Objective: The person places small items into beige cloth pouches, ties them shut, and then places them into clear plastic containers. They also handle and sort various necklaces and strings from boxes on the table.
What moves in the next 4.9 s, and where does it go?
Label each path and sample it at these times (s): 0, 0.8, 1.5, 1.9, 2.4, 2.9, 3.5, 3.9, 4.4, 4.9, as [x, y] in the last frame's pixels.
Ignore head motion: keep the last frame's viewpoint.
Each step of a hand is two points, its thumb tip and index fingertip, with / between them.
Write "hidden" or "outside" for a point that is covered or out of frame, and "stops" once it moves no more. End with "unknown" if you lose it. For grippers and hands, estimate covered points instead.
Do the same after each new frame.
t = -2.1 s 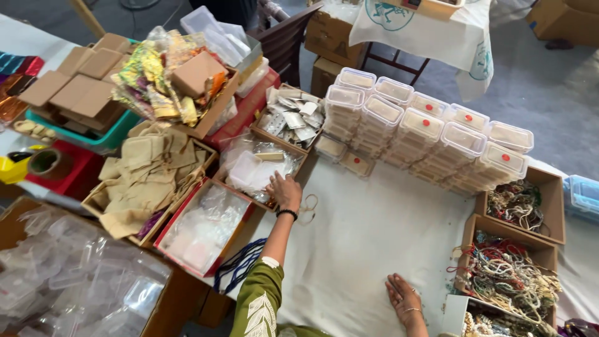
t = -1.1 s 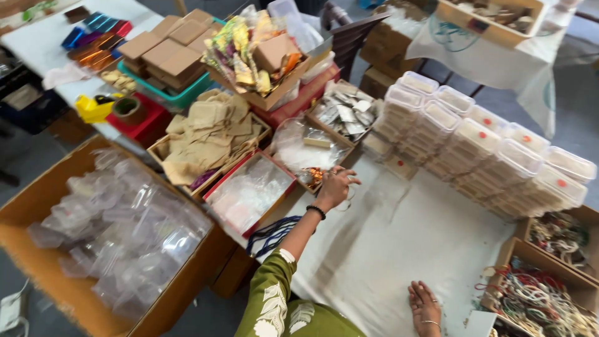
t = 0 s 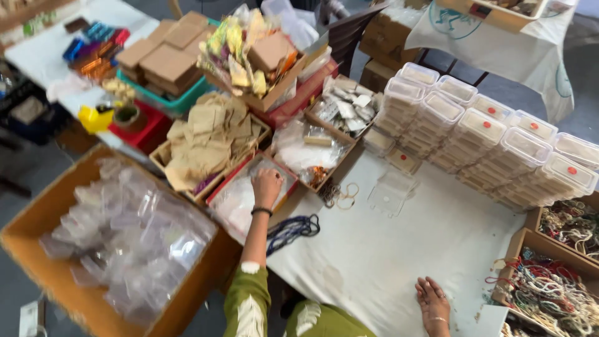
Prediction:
small clear plastic bag: hidden [375, 238] [375, 237] [378, 240] [379, 237] [377, 237] [386, 252] [421, 269] [404, 252] [404, 255]
small gray bead necklace: hidden hidden hidden hidden outside outside outside [455, 262] [438, 267] [429, 273]
tangle of red and cream bead strings: [543, 288] [543, 288] [543, 288] [536, 279] outside outside [557, 277] stops
left hand: [284, 179]/[279, 179] [368, 231]/[359, 216] [380, 259]/[384, 242] [383, 261]/[387, 243] [383, 260]/[389, 242] [381, 260]/[386, 242] [388, 273]/[394, 257] [432, 253]/[436, 253] [428, 258]/[432, 272] [420, 261]/[421, 279]
right hand: [428, 283]/[427, 277] [528, 288]/[526, 283] [554, 296]/[553, 290] [530, 269]/[541, 272] outside outside outside [455, 255]/[458, 247] [440, 267]/[451, 249] [438, 269]/[438, 266]

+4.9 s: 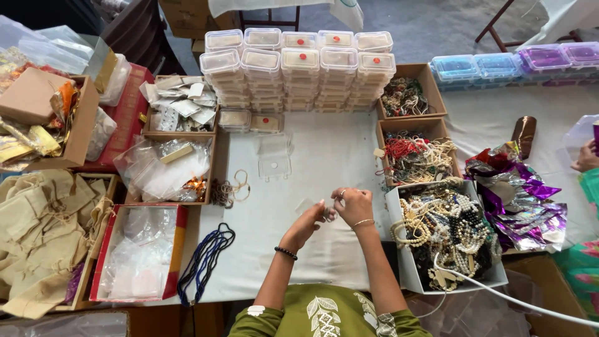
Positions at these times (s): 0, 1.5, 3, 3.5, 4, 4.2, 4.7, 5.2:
small clear plastic bag: [308, 207] [306, 211] [308, 209] [293, 236] [156, 244] hidden hidden hidden
small gray bead necklace: [332, 208] [319, 221] [317, 217] [305, 231] [315, 226] [317, 226] [320, 225] [309, 226]
beige cloth pouch: hidden hidden hidden hidden hidden hidden [66, 230] [230, 196]
left hand: [321, 204]/[331, 216] [318, 226]/[316, 222] [307, 229]/[310, 228] [293, 234]/[289, 225] [160, 242]/[136, 243] [117, 248]/[100, 232] [89, 237]/[81, 222] [224, 211]/[232, 200]
right hand: [336, 200]/[334, 198] [323, 224]/[315, 200] [317, 219]/[321, 205] [304, 232]/[303, 225] [318, 223]/[315, 219] [319, 224]/[317, 220] [323, 222]/[320, 220] [312, 224]/[309, 221]

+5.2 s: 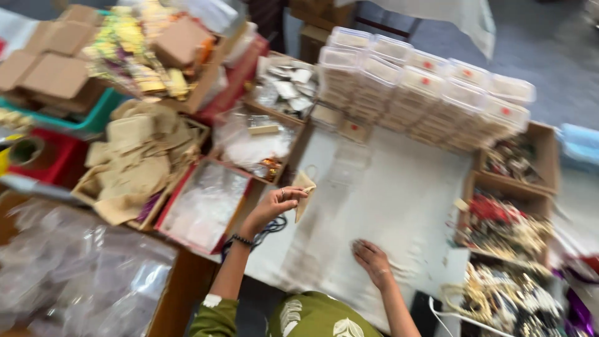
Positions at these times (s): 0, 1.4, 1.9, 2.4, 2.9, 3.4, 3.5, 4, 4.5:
small gray bead necklace: [358, 246] [354, 231] [361, 224] hidden hidden hidden hidden hidden hidden
beige cloth pouch: [303, 192] [339, 211] [353, 213] [361, 221] [374, 213] [368, 215] [367, 217] [371, 208] [372, 211]
left hand: [293, 204]/[303, 196] [348, 222]/[348, 221] [360, 217]/[357, 215] [361, 217]/[361, 215] [344, 225]/[358, 221] [343, 225]/[345, 222] [344, 228]/[345, 225] [366, 229]/[365, 228] [363, 215]/[366, 210]
right hand: [362, 246]/[359, 241] [362, 230]/[359, 225] [368, 227]/[368, 218] [379, 229]/[375, 211] [388, 242]/[389, 239] [373, 222]/[374, 217] [372, 222]/[372, 219] [373, 235]/[372, 228] [384, 213]/[380, 207]

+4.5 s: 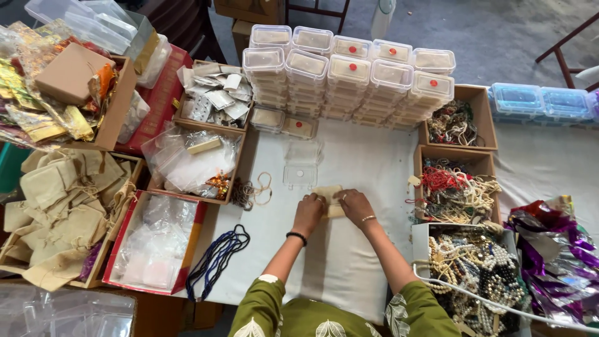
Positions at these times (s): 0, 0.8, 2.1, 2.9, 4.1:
clear plastic container with red sticker: [302, 165] [302, 165] [302, 167] [322, 233] [321, 215]
beige cloth pouch: [329, 201] [329, 199] [337, 209] [324, 214] [321, 216]
left hand: [322, 207]/[323, 202] [318, 215]/[320, 209] [307, 204]/[302, 182] [314, 218]/[304, 202] [307, 216]/[306, 197]
right hand: [340, 201]/[336, 196] [339, 217]/[336, 208] [346, 204]/[353, 203] [329, 204]/[335, 201] [330, 209]/[329, 191]

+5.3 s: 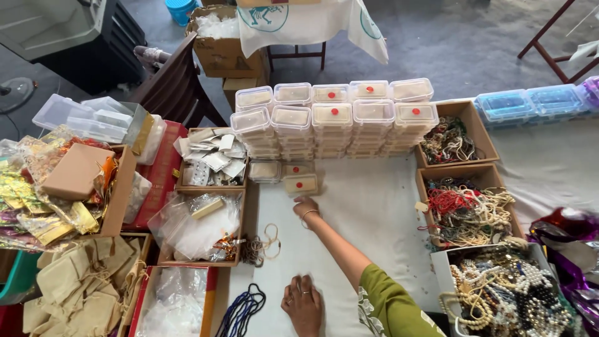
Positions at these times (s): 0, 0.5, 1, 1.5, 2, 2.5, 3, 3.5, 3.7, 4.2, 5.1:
clear plastic container with red sticker: [301, 184] [298, 184] [299, 169] [293, 171] stops
beige cloth pouch: [301, 185] [298, 185] [299, 170] [293, 172] stops
white bead necklace: hidden hidden hidden hidden hidden hidden hidden hidden [463, 215] [444, 238] [428, 222]
tangle of red and cream bead strings: [456, 202] [456, 202] [456, 202] [456, 202] [463, 201] [489, 196] [496, 221] stops
left hand: [312, 288]/[304, 276] [310, 289]/[303, 277] [313, 288]/[306, 277] [309, 285]/[303, 275] [310, 280]/[303, 270] [311, 281]/[304, 270] [312, 280]/[305, 270] [310, 277]/[304, 269] [327, 251]/[329, 246] [422, 250]/[424, 239] [395, 206]/[395, 201]
right hand: [296, 206]/[295, 198] [309, 187]/[312, 189] [313, 176]/[314, 175] [371, 198]/[369, 190] [482, 213]/[479, 203] [447, 205]/[439, 196] [454, 194]/[453, 174] [464, 186]/[466, 178] [456, 215]/[455, 209] [457, 267]/[456, 259] [456, 251]/[455, 245]

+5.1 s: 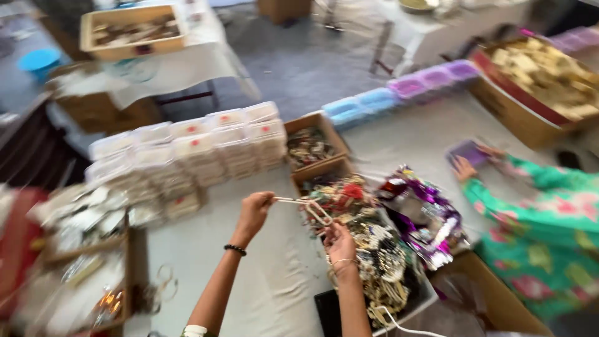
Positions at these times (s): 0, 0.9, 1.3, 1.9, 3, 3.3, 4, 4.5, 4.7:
white bead necklace: [307, 206] [280, 230] [268, 240] [300, 223] [301, 231] [312, 226] [268, 242] [256, 274] [273, 264]
left hand: [272, 199]/[272, 195] [249, 227]/[257, 230] [236, 241]/[239, 241] [282, 235]/[285, 234] [279, 250]/[283, 250] [280, 246]/[282, 252] [257, 249]/[267, 239] [266, 279]/[267, 262] [255, 289]/[270, 278]
right hand: [338, 225]/[337, 220] [305, 221]/[304, 224] [297, 227]/[297, 226] [295, 229]/[294, 225] [341, 217]/[334, 216] [355, 204]/[353, 204] [228, 303]/[225, 305] [256, 274]/[249, 272] [290, 241]/[288, 237]

